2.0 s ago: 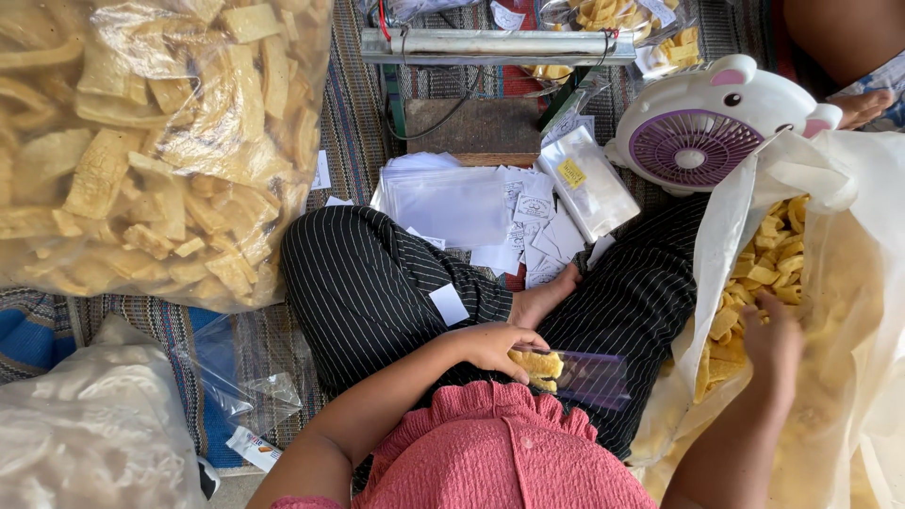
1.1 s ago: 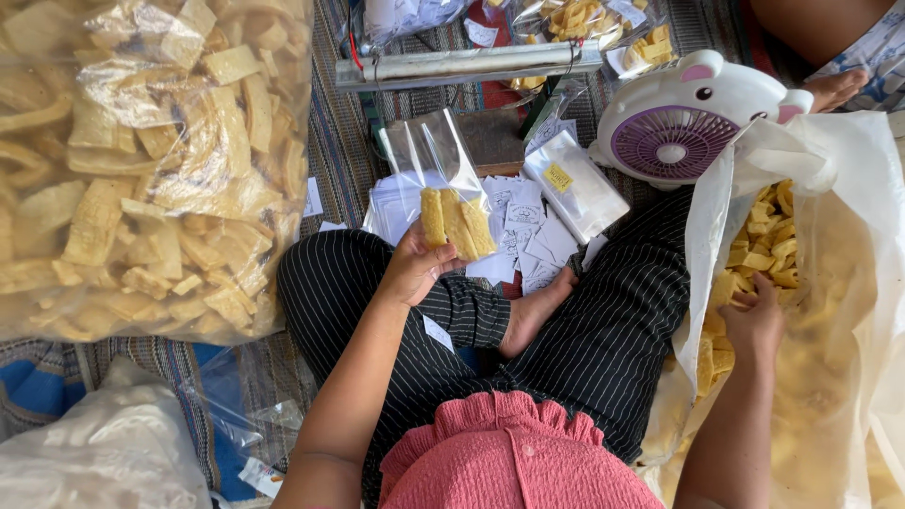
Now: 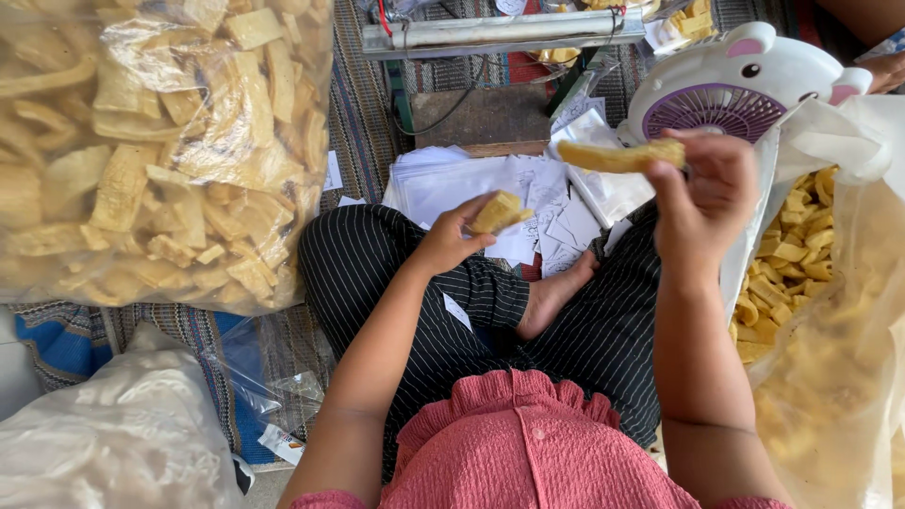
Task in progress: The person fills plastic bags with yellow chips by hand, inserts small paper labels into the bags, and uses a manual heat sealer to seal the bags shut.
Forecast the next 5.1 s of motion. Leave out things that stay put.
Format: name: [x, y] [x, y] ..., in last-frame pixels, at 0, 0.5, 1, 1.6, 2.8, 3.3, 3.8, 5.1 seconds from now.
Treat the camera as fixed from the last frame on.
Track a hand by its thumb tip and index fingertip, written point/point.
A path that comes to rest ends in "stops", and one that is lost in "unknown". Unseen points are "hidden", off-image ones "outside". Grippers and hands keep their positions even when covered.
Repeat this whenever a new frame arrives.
small clear bag of chips: [502, 212] [508, 223] [503, 229] [461, 180] [498, 212] [506, 233] [514, 248] [512, 231]
long yellow chip: [619, 156] [536, 198] [508, 226] hidden hidden hidden hidden hidden
small paper label: hidden hidden hidden hidden [599, 171] [556, 224] [561, 262] [537, 241]
left hand: [493, 241]/[497, 190] [501, 240]/[501, 197] [504, 251]/[501, 204] [473, 203]/[456, 183] [501, 235]/[491, 202] [501, 256]/[504, 210] [505, 265]/[518, 221] [505, 258]/[520, 221]
right hand: [651, 159]/[680, 151] [552, 167]/[554, 169] [517, 182]/[522, 172] [544, 209]/[542, 182] [610, 173]/[610, 169] [570, 214]/[564, 211] [559, 242]/[548, 241] [535, 250]/[532, 242]

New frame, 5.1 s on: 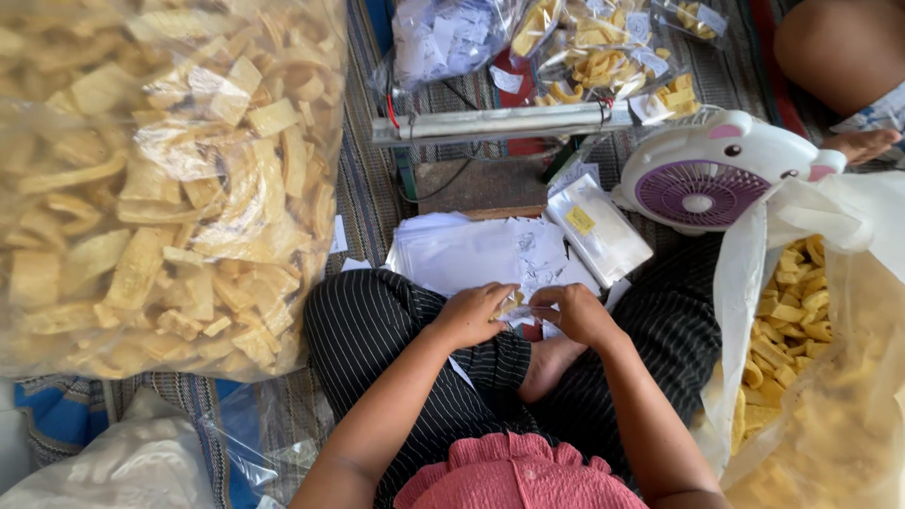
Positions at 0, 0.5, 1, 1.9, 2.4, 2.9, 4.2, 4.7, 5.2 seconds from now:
small clear bag of chips: [511, 301] [521, 319] [514, 340] [529, 327] [534, 324] [525, 301] [538, 280] [531, 284] [522, 291]
small paper label: [534, 311] [547, 340] [545, 358] [554, 340] [555, 335] [520, 318] [546, 299] [550, 284] [546, 286]
left hand: [504, 329]/[518, 292] [507, 345]/[527, 299] [503, 361]/[528, 318] [521, 349]/[541, 294] [523, 346]/[542, 295] [521, 335]/[523, 275] [511, 287]/[518, 283] [507, 284]/[508, 291] [491, 269]/[488, 281]
right hand: [533, 320]/[530, 312] [539, 333]/[531, 325] [543, 357]/[531, 353] [568, 356]/[546, 314] [569, 353]/[548, 314] [594, 295]/[631, 227] [573, 282]/[567, 278] [589, 279]/[585, 286] [595, 263]/[592, 273]

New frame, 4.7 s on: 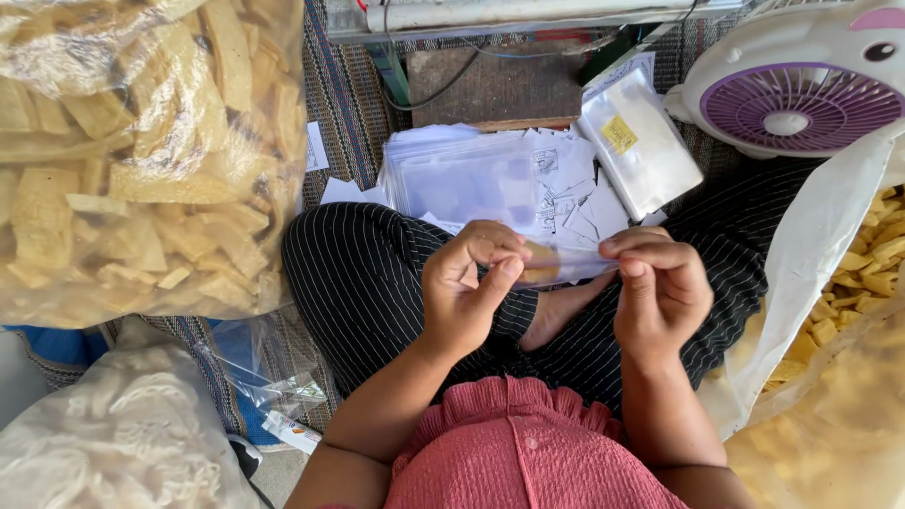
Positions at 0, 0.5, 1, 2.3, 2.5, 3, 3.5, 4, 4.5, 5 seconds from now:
small clear bag of chips: [552, 263] [539, 269] [526, 261] [540, 274] [538, 272] [506, 215] [470, 140] [482, 134] stops
small paper label: [577, 264] [571, 266] hidden [564, 273] [542, 268] [496, 256] [468, 184] [478, 184] stops
left hand: [520, 265]/[520, 273] [500, 239]/[495, 253] [502, 260]/[497, 261] [508, 283]/[522, 270] [517, 275]/[526, 267] [472, 163]/[469, 163] [414, 60]/[413, 69] [413, 48]/[412, 60] stops
right hand: [632, 261]/[623, 264] [643, 239]/[635, 248] [572, 252]/[564, 242] [596, 267]/[598, 251] [589, 266]/[592, 254] [573, 149]/[579, 160] [538, 58]/[541, 69] [549, 46]/[550, 59] stops

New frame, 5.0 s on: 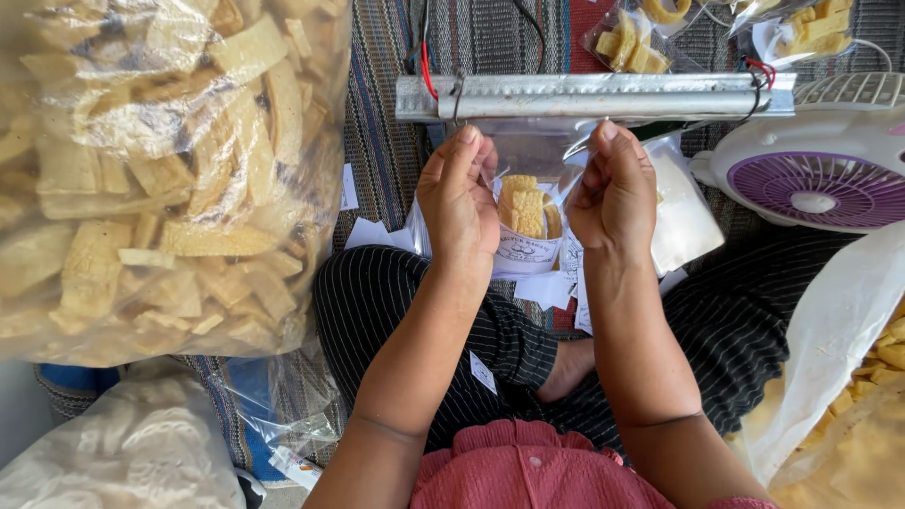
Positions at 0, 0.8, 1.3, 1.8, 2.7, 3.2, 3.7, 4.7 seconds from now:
small clear bag of chips: [529, 202] [535, 213] [554, 362] [554, 381] [552, 403] [523, 388] [525, 396] [614, 448]
left hand: [472, 130]/[470, 133] [496, 197]/[491, 208] [571, 400]/[568, 398] [578, 441]/[566, 442] [575, 452]/[570, 447] [539, 413]/[545, 419] [529, 390]/[536, 406] outside
right hand: [606, 125]/[605, 137] [605, 188]/[624, 182] [585, 388]/[577, 389] [583, 442]/[583, 441] [573, 451]/[588, 444] [560, 448]/[588, 449] [564, 504]/[564, 486] [659, 492]/[653, 476]

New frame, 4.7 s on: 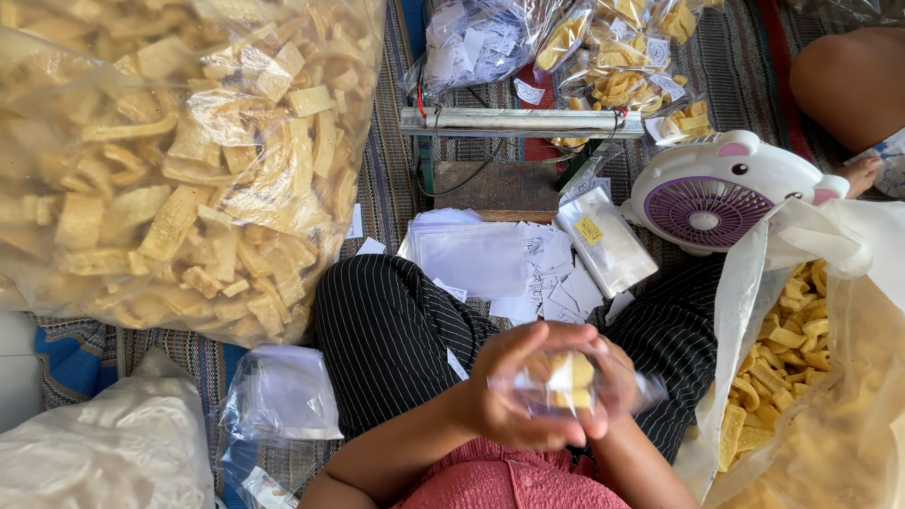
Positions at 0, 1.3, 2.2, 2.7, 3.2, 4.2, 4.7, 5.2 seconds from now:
small clear bag of chips: [566, 382] [712, 72] stops
left hand: [578, 448]/[540, 325] [353, 384]/[347, 354] [360, 371]/[347, 300] [338, 341]/[340, 268] [360, 365]/[376, 294] [488, 291]/[497, 281] [496, 287]/[490, 281] [500, 272]/[490, 276]
right hand: [591, 375]/[585, 364] [507, 289]/[508, 253] [528, 324]/[525, 293] [535, 331]/[528, 302] [531, 333]/[523, 306] [511, 334]/[504, 322] [510, 338]/[508, 320] [506, 346]/[501, 329]

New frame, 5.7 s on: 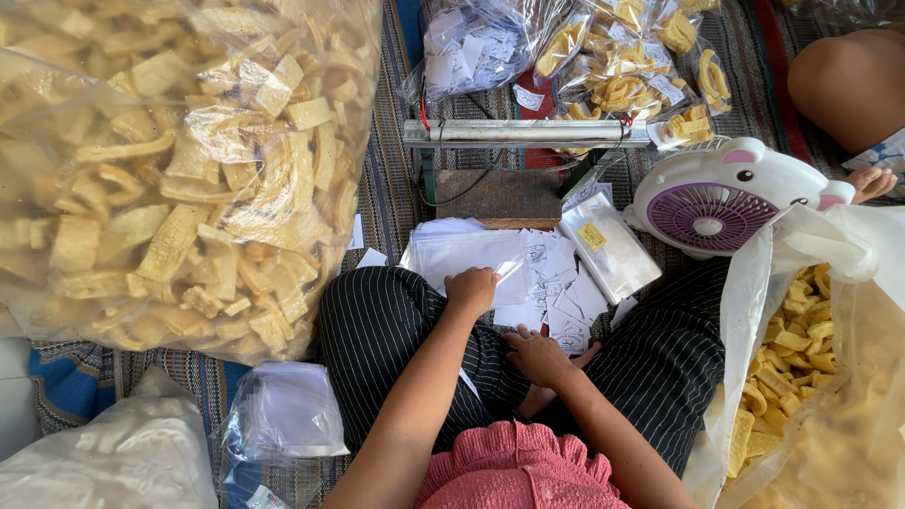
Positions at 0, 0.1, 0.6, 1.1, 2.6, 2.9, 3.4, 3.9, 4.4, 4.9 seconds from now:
empty clear plastic bag: [478, 263] [478, 262] [479, 262] [517, 338] [521, 331] [512, 328] [512, 355] [510, 347] [516, 356] [537, 369]
left hand: [494, 273]/[490, 280] [494, 273]/[491, 280] [497, 274]/[493, 279] [511, 351]/[505, 334] [358, 350]/[323, 317] [506, 409]/[510, 395] [520, 305]/[529, 292] [532, 315]/[525, 311] [535, 330]/[552, 319] [538, 334]/[528, 332]
right hand: [507, 355]/[503, 337] [507, 355]/[503, 337] [509, 356]/[505, 338] [524, 331]/[526, 325] [550, 319]/[548, 312] [551, 312]/[550, 310] [543, 325]/[540, 320] [543, 332]/[537, 319] [555, 336]/[549, 339] [559, 329]/[555, 319]

